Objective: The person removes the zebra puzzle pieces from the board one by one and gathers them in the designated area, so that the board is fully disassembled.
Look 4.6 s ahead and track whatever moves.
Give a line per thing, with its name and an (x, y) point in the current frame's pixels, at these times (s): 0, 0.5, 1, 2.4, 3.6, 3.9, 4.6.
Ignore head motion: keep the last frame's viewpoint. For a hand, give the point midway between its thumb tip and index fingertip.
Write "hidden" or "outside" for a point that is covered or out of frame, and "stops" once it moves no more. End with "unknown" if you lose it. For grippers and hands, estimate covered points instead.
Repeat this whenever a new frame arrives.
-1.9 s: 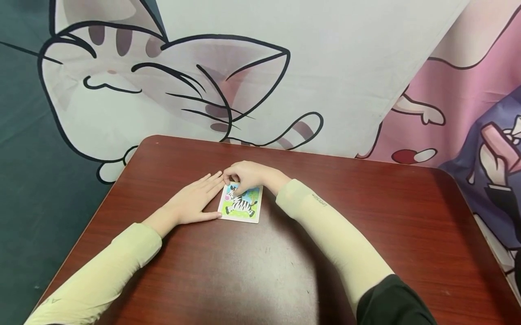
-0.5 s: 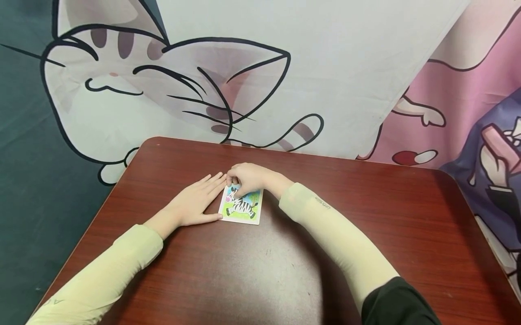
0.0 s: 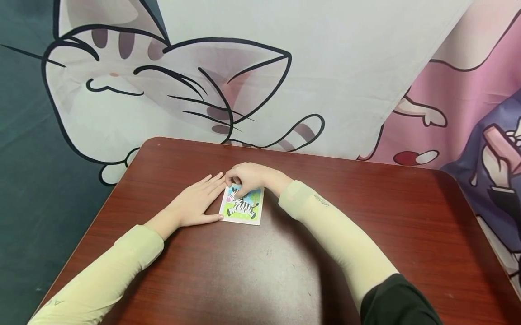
blue puzzle piece with zebra ears: (234, 190) (234, 191) (234, 189) (233, 186) (286, 187) stops
right hand: (232, 193) (232, 193) (232, 192) (233, 182) (285, 183) (286, 185) (283, 182)

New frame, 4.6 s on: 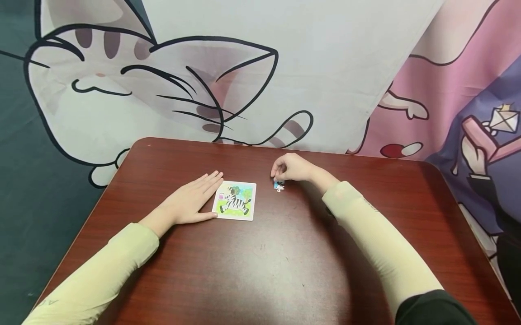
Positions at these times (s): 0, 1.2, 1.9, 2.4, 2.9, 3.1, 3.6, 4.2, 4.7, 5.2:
right hand: (274, 178) (229, 188) stops

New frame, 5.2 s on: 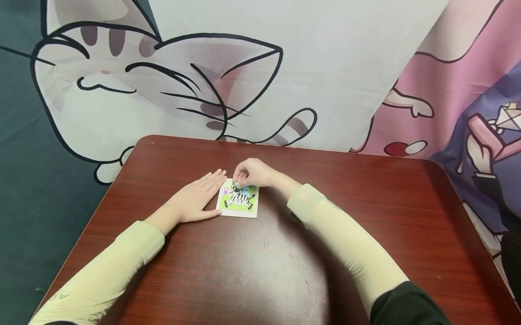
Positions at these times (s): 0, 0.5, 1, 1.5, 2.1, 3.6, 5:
puzzle piece with dark green tree and mane: (239, 186) (238, 188) (247, 179) (284, 179) (303, 184) stops
right hand: (236, 185) (235, 189) (246, 176) (281, 176) (300, 182) (292, 176) (244, 188)

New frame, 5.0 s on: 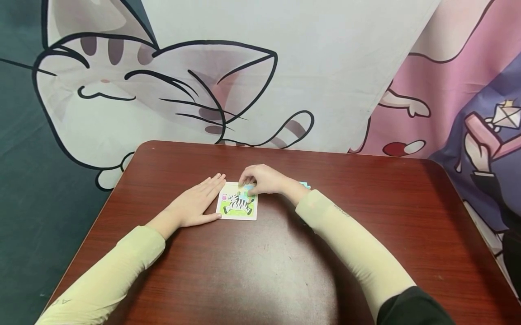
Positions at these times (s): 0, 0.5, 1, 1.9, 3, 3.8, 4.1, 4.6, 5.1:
light green and blue corner puzzle piece: (250, 190) (249, 190) (249, 190) (250, 189) (249, 189) (282, 176) (300, 175) (323, 183) (328, 189)
right hand: (243, 191) (243, 194) (244, 194) (246, 193) (246, 186) (281, 172) (300, 172) (323, 180) (328, 185)

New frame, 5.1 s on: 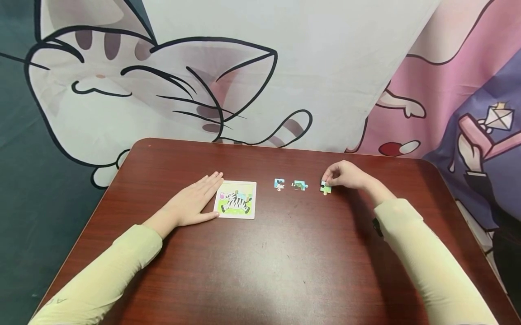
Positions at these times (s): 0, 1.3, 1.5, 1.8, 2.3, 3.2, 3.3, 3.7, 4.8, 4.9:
right hand: (325, 184) (317, 179) (309, 179) (288, 182) (256, 187) (233, 195) (230, 195) (225, 195) stops

